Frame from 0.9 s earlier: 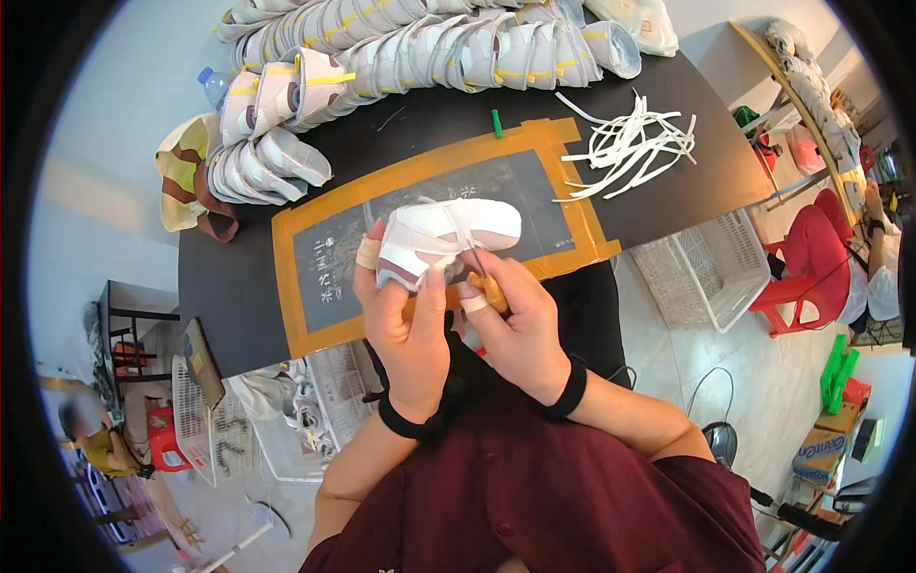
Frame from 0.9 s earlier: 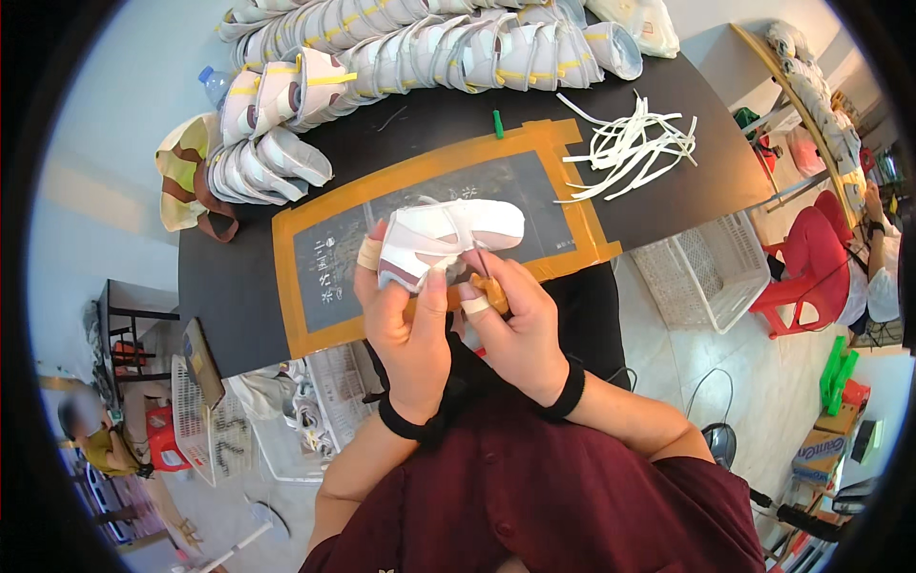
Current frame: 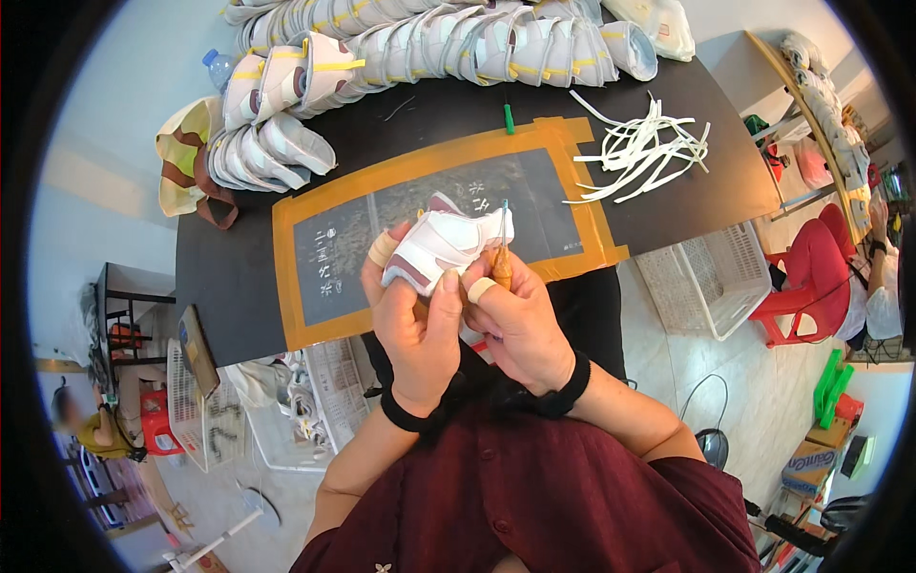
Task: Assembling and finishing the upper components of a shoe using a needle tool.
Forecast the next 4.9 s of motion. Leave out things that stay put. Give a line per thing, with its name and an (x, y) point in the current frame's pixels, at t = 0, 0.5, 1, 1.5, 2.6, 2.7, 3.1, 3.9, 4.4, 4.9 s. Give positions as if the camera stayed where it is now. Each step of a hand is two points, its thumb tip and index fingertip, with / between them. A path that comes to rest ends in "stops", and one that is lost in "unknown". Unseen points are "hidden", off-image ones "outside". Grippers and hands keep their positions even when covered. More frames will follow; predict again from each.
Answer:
white and mauve shoe upper: (444, 244) (441, 229) (431, 250) (437, 248) (461, 250) (463, 247) (472, 247) (480, 243) stops
wooden-handled needle tool: (502, 262) (497, 262) (514, 269) (561, 242) (478, 305) (483, 302) (498, 272) (489, 234) (492, 235) (505, 232)
left hand: (449, 277)/(437, 257) (424, 266)/(413, 237) (362, 233)/(382, 219) (386, 232)/(389, 193) (442, 226)/(454, 214) (450, 224)/(456, 213) (463, 244)/(459, 217) (470, 245)/(470, 213) (467, 243)/(469, 206) (465, 239)/(469, 202)
right hand: (472, 283)/(476, 280) (468, 283)/(458, 266) (470, 286)/(475, 242) (526, 245)/(542, 208) (466, 314)/(477, 286) (468, 311)/(482, 283) (496, 276)/(508, 254) (500, 280)/(507, 248) (513, 283)/(519, 251) (514, 253)/(509, 230)

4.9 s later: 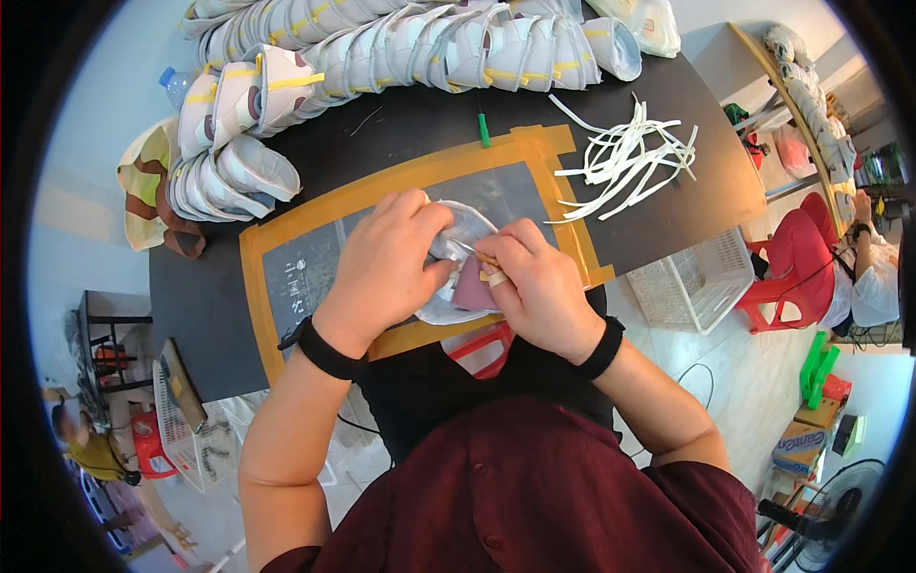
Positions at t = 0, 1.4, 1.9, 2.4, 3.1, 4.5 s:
white and mauve shoe upper: (458, 265) (450, 273) (448, 275) (443, 278) stops
wooden-handled needle tool: (484, 258) (457, 254) hidden hidden hidden (467, 303)
left hand: (441, 266)/(444, 228) (436, 258)/(441, 232) (425, 258)/(431, 237) (420, 258)/(421, 244) (433, 248)/(428, 237) (420, 257)/(423, 245)
right hand: (493, 278)/(487, 256) (483, 294)/(474, 265) (477, 289)/(478, 264) (479, 287)/(472, 261) (483, 302)/(469, 268) (460, 320)/(467, 298)

